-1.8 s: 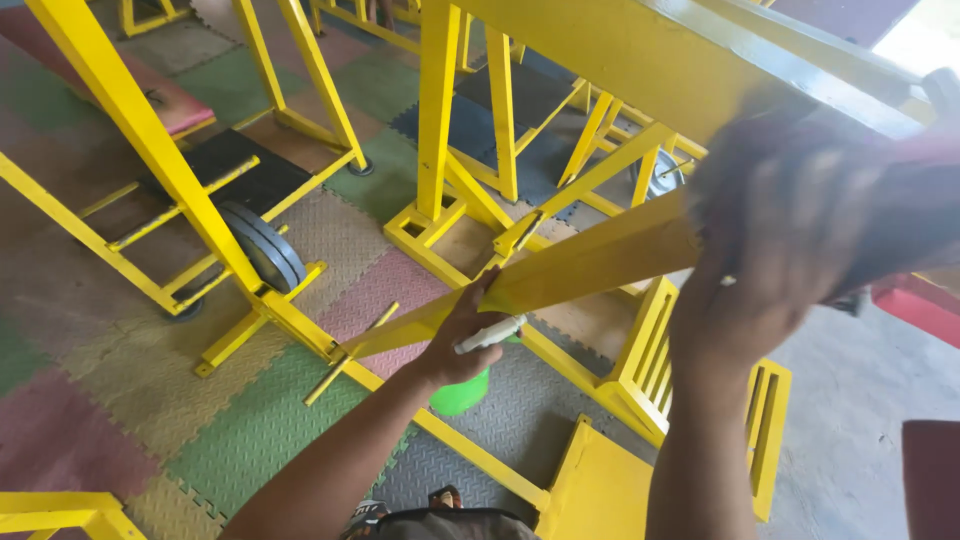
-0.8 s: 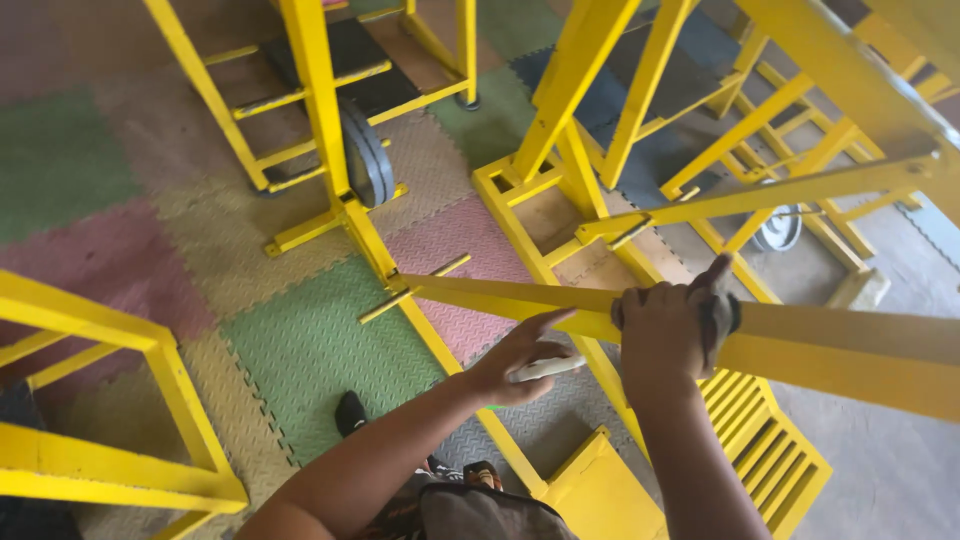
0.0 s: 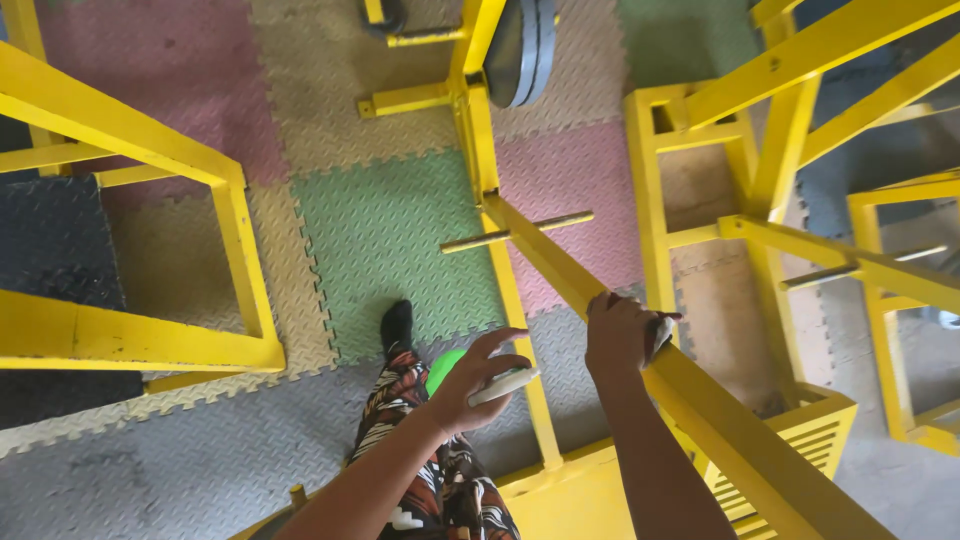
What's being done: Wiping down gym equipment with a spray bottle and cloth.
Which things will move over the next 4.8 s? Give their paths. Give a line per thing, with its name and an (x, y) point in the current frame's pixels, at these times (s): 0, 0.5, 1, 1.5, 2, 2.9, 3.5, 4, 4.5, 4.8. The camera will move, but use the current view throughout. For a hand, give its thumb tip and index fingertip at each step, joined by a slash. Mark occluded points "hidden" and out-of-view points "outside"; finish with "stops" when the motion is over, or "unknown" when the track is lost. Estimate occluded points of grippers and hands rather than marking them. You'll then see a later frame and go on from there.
green spray bottle with white nozzle: (465, 378) (491, 314) (485, 312) (472, 363) (451, 442) outside outside outside outside outside
dark red cleaning cloth: (645, 330) (608, 300) (600, 302) (613, 303) (701, 453) outside hidden hidden hidden hidden
left hand: (511, 386)/(529, 370) (524, 351)/(547, 325) (513, 342)/(540, 311) (516, 377)/(537, 357) (500, 455)/(529, 440) outside outside outside outside outside
right hand: (601, 330)/(612, 294) (569, 309)/(586, 270) (578, 308)/(583, 280) (607, 321)/(605, 285) (709, 471)/(700, 412) outside unknown

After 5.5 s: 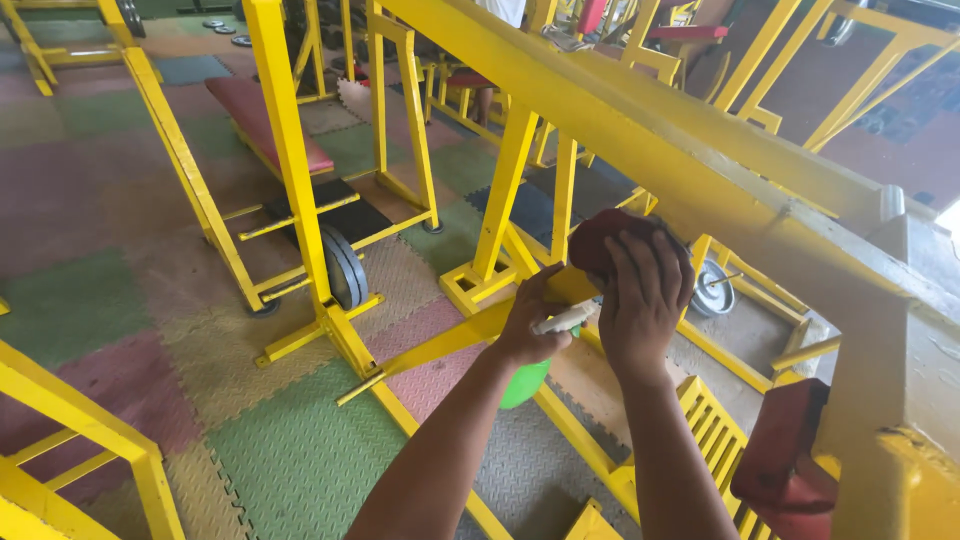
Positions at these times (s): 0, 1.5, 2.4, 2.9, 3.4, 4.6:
green spray bottle with white nozzle: (534, 366) outside outside outside outside outside
dark red cleaning cloth: (618, 247) (556, 223) outside outside outside outside
left hand: (565, 335)/(587, 319) (476, 525)/(492, 480) outside outside outside outside
right hand: (611, 281)/(610, 247) (563, 231)/(563, 210) outside outside outside outside

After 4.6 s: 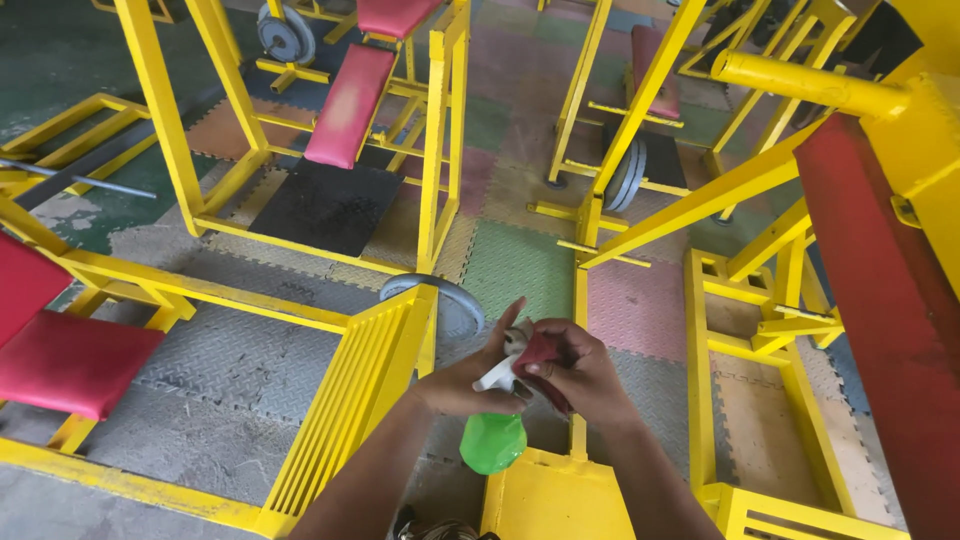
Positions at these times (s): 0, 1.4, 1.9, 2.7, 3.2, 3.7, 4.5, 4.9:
green spray bottle with white nozzle: (495, 423) (493, 515) outside outside outside outside outside outside
dark red cleaning cloth: (537, 360) (564, 412) outside outside outside outside (937, 182) outside
left hand: (521, 402)/(512, 296) (532, 472)/(537, 437) outside outside outside outside outside outside
right hand: (530, 369)/(533, 333) (585, 402)/(560, 375) (592, 536)/(555, 514) outside outside outside (954, 214)/(908, 194) outside

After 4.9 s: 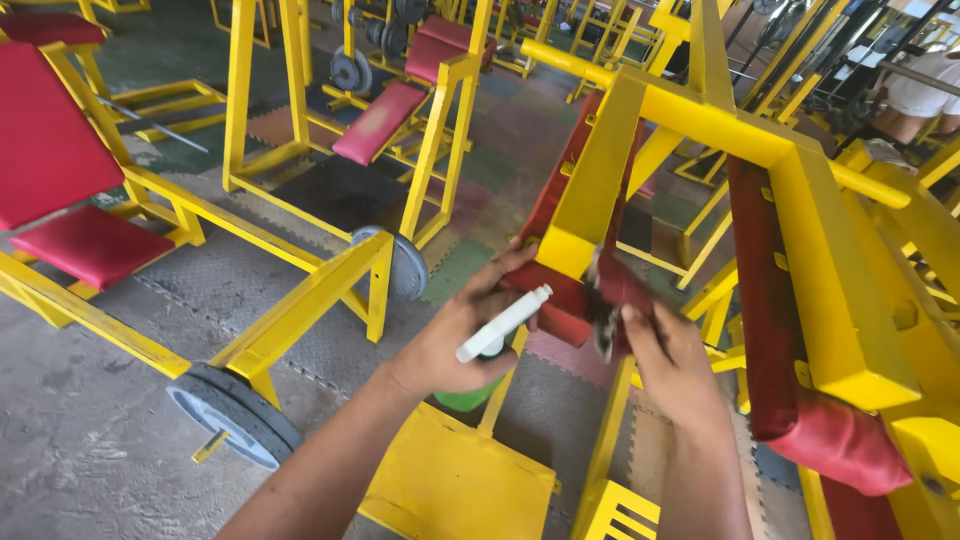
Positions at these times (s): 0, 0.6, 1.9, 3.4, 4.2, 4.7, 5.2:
green spray bottle with white nozzle: (475, 375) (471, 394) (455, 420) (412, 458) (476, 438) (517, 437) (630, 413)
dark red cleaning cloth: (618, 297) (616, 226) (626, 364) (658, 453) (625, 285) (626, 260) (595, 265)
left hand: (510, 355)/(530, 327) (504, 374)/(524, 350) (509, 412)/(548, 378) (443, 449)/(475, 416) (480, 432)/(525, 346) (517, 435)/(549, 394) (653, 382)/(652, 321)
right hand: (634, 310)/(624, 301) (608, 249)/(621, 218) (604, 383)/(628, 348) (670, 466)/(690, 457) (594, 331)/(617, 301) (624, 285)/(616, 254) (614, 268)/(591, 241)

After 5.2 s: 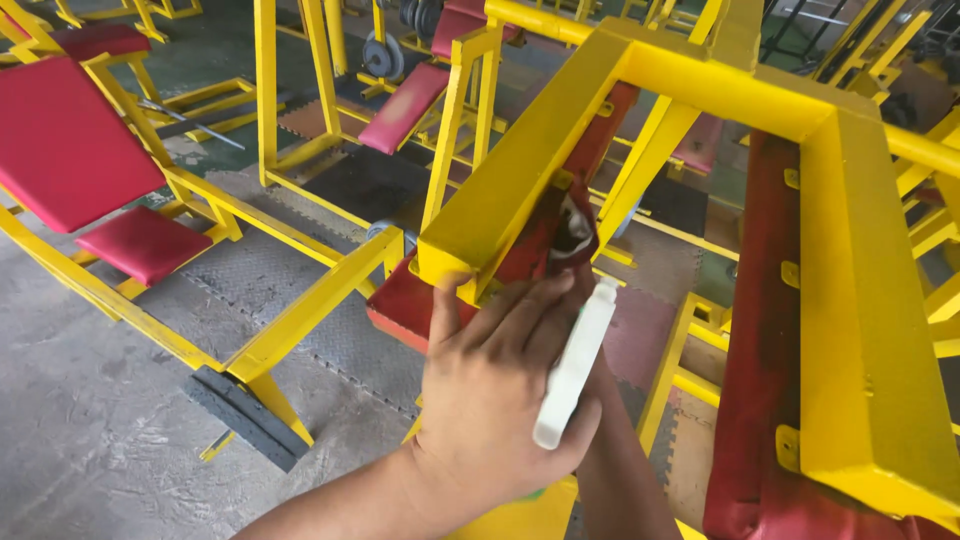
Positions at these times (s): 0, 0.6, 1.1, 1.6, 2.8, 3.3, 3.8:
green spray bottle with white nozzle: (543, 442) (452, 353) (478, 300) (475, 312) outside (258, 466) (264, 400)
dark red cleaning cloth: (570, 233) (515, 171) (559, 115) (557, 112) (620, 393) (420, 491) (387, 417)
left hand: (585, 398)/(587, 309) (496, 295)/(499, 291) (487, 305)/(502, 294) (486, 311)/(499, 301) outside (304, 437)/(324, 417) (300, 369)/(316, 346)
right hand: (592, 235)/(566, 203) (539, 186)/(543, 159) (551, 127)/(564, 116) (552, 126)/(562, 111) outside/(616, 531) (402, 483)/(413, 473) (375, 362)/(400, 338)

